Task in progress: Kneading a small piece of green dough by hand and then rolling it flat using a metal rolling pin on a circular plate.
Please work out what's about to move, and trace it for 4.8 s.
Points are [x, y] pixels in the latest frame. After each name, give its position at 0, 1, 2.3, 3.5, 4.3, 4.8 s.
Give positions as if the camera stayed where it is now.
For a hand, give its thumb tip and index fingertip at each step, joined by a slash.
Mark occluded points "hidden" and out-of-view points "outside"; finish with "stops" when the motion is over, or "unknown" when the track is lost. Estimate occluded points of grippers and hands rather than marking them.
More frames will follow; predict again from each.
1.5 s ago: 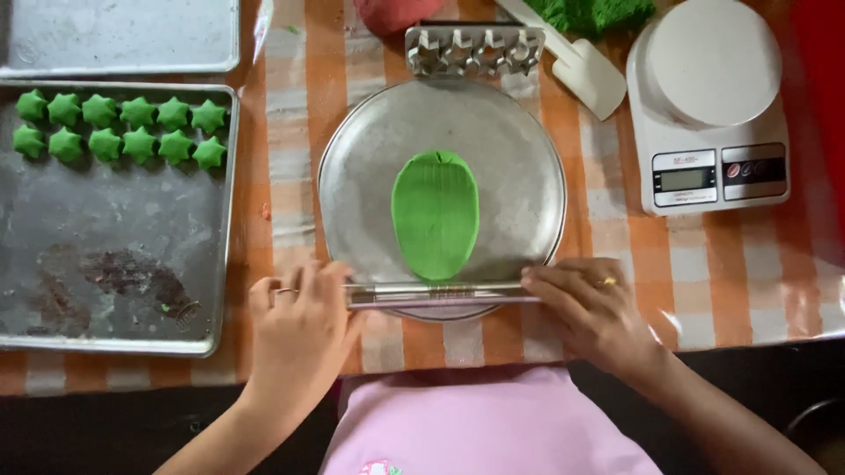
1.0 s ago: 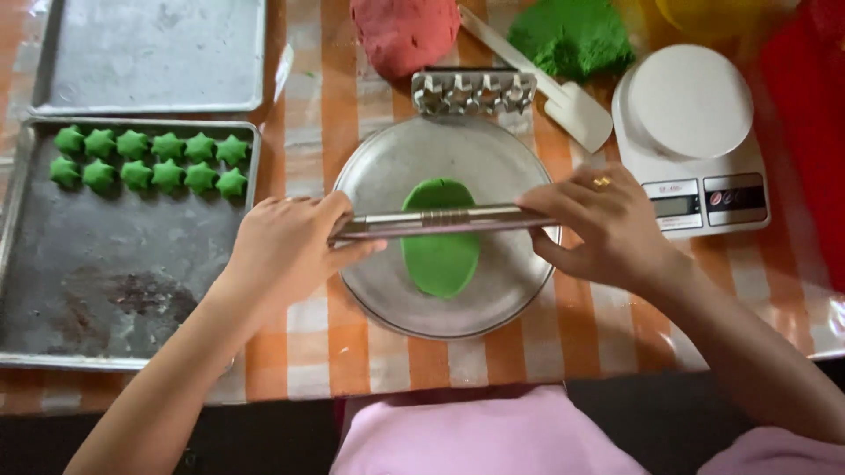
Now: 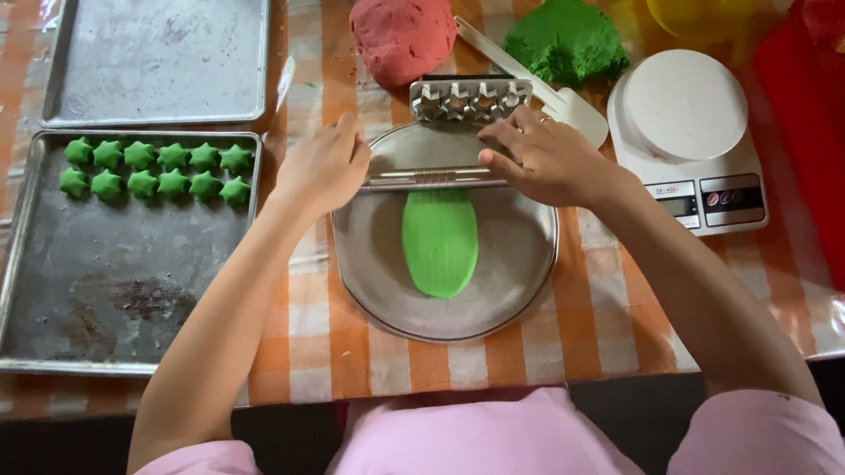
metal rolling pin: [433, 178] [438, 201] [442, 224] [438, 263] [443, 293] [441, 300]
left hand: [359, 145]/[357, 153] [375, 202]/[364, 185] [390, 187]/[374, 143] [422, 377]/[398, 241] [430, 372]/[403, 295] [387, 286]/[383, 242]
right hand: [477, 150]/[484, 138] [482, 220]/[494, 172] [502, 179]/[528, 176] [504, 380]/[500, 239] [501, 366]/[506, 294] [495, 303]/[550, 290]

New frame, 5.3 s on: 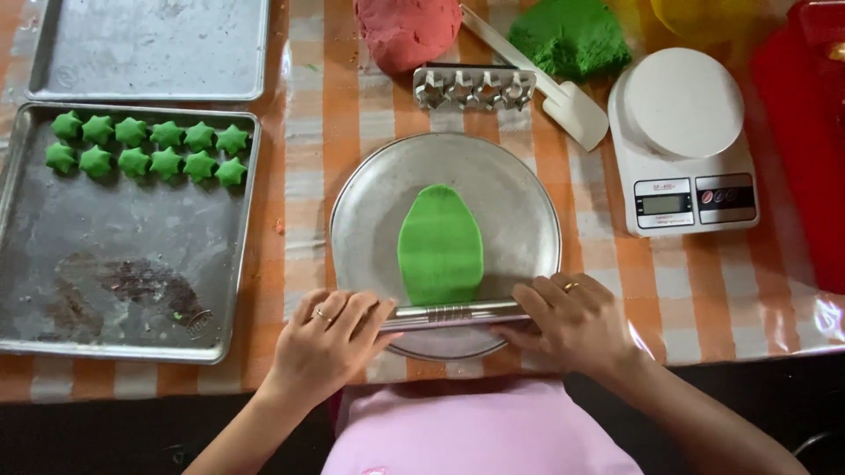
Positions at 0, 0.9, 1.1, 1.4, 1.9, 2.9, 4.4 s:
metal rolling pin: [449, 314] [442, 241] [440, 223] [439, 211] [440, 201] [441, 179] [439, 221]
left hand: [405, 327]/[385, 302] [389, 218]/[385, 188] [370, 179]/[381, 170] [365, 148]/[368, 155] [345, 120]/[344, 126] [309, 148]/[322, 76] [409, 174]/[381, 130]
right hand: [489, 328]/[522, 299] [477, 216]/[486, 186] [476, 184]/[490, 174] [486, 157]/[502, 171] [507, 140]/[526, 159] [532, 69]/[546, 113] [477, 218]/[491, 155]

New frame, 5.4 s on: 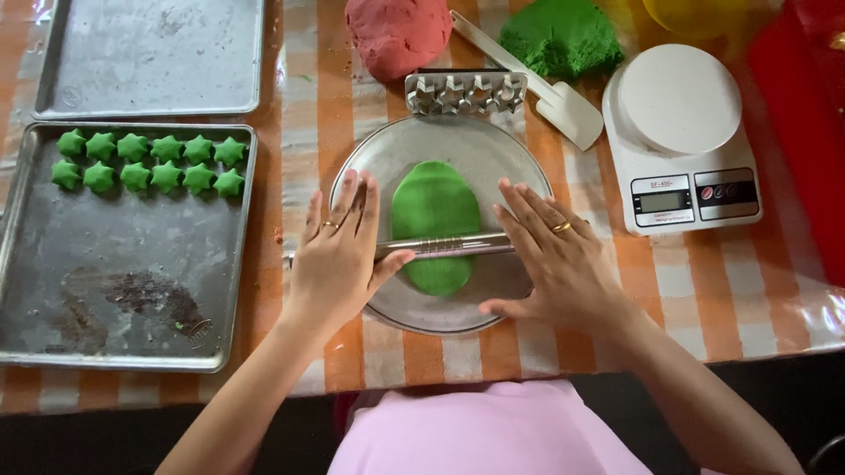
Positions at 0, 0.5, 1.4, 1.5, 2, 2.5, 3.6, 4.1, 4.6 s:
metal rolling pin: [441, 247] [442, 255] [445, 270] [444, 270] [441, 274] [443, 287] [441, 248] [441, 222] [437, 207]
left hand: [418, 255]/[376, 186] [413, 273]/[394, 218] [425, 320]/[397, 248] [421, 320]/[393, 245] [398, 276]/[377, 208] [410, 303]/[370, 224] [396, 238]/[379, 195] [351, 170]/[362, 168] [433, 203]/[402, 155]
right hand: [479, 311]/[494, 211] [475, 334]/[500, 234] [487, 336]/[509, 260] [492, 324]/[507, 258] [493, 253]/[549, 251] [500, 284]/[541, 271] [483, 231]/[495, 188] [487, 157]/[515, 174] [450, 203]/[459, 150]

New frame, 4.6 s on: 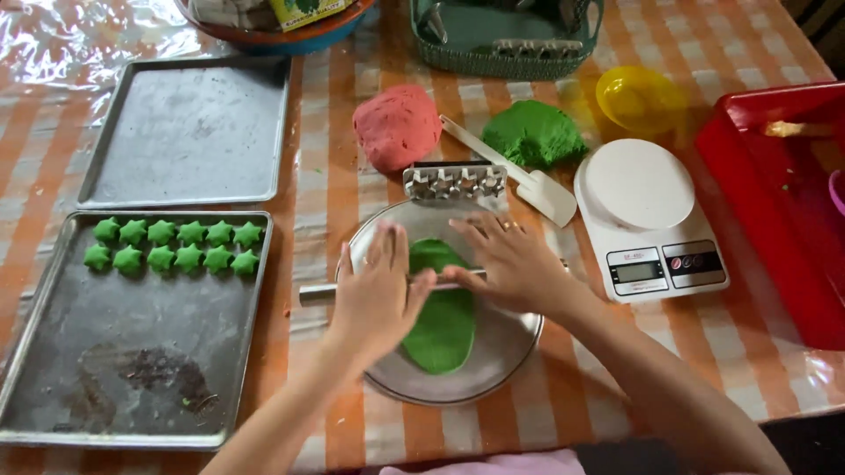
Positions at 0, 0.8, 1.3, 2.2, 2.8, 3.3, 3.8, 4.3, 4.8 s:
metal rolling pin: [434, 280] [430, 262] [429, 255] [432, 278] [440, 342] [432, 280] [445, 367] [646, 215] [821, 229]
left hand: [430, 278]/[402, 235] [414, 224]/[388, 197] [408, 211]/[383, 188] [414, 265]/[386, 225] [420, 426]/[395, 351] [416, 264]/[371, 219] [381, 394]/[406, 372] [390, 392]/[399, 382] [409, 374]/[413, 364]
right hand: [445, 277]/[452, 228] [454, 223]/[462, 213] [435, 216]/[454, 169] [456, 271]/[461, 214] [488, 431]/[491, 333] [458, 277]/[465, 208] [503, 384]/[499, 347] [684, 307]/[706, 316] [842, 256]/[841, 268]

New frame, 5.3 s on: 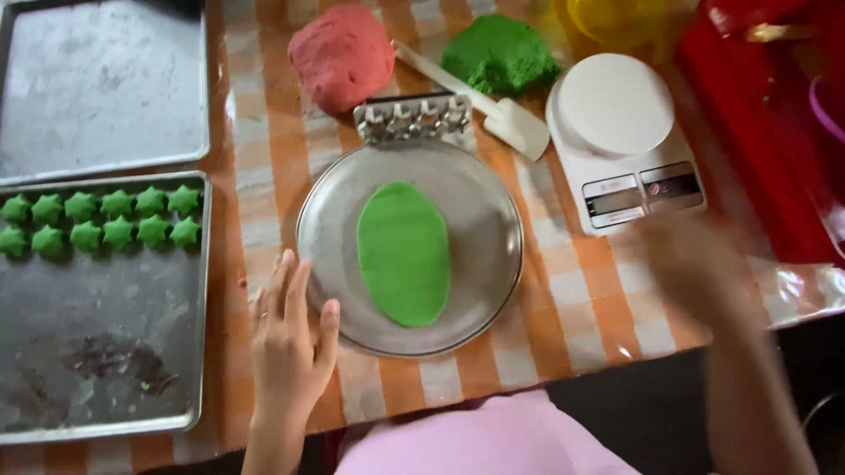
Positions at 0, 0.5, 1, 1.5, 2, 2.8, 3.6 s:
flat oval of green dough: [404, 253] [421, 253] [418, 254] [378, 248] [392, 243] [399, 242] [402, 244]
round steel plate: [409, 248] [408, 250] [381, 257] stops
left hand: [331, 304]/[309, 266] [394, 389]/[386, 342] [371, 303]/[381, 261] [371, 268]/[345, 198] [353, 298]/[312, 195] [355, 322]/[311, 206] [387, 319]/[359, 204]
right hand: [661, 242]/[648, 220] [450, 202]/[457, 150] [431, 270]/[439, 184] [375, 268]/[360, 163] [342, 270]/[333, 182] [379, 311]/[361, 223] [409, 295]/[395, 211]

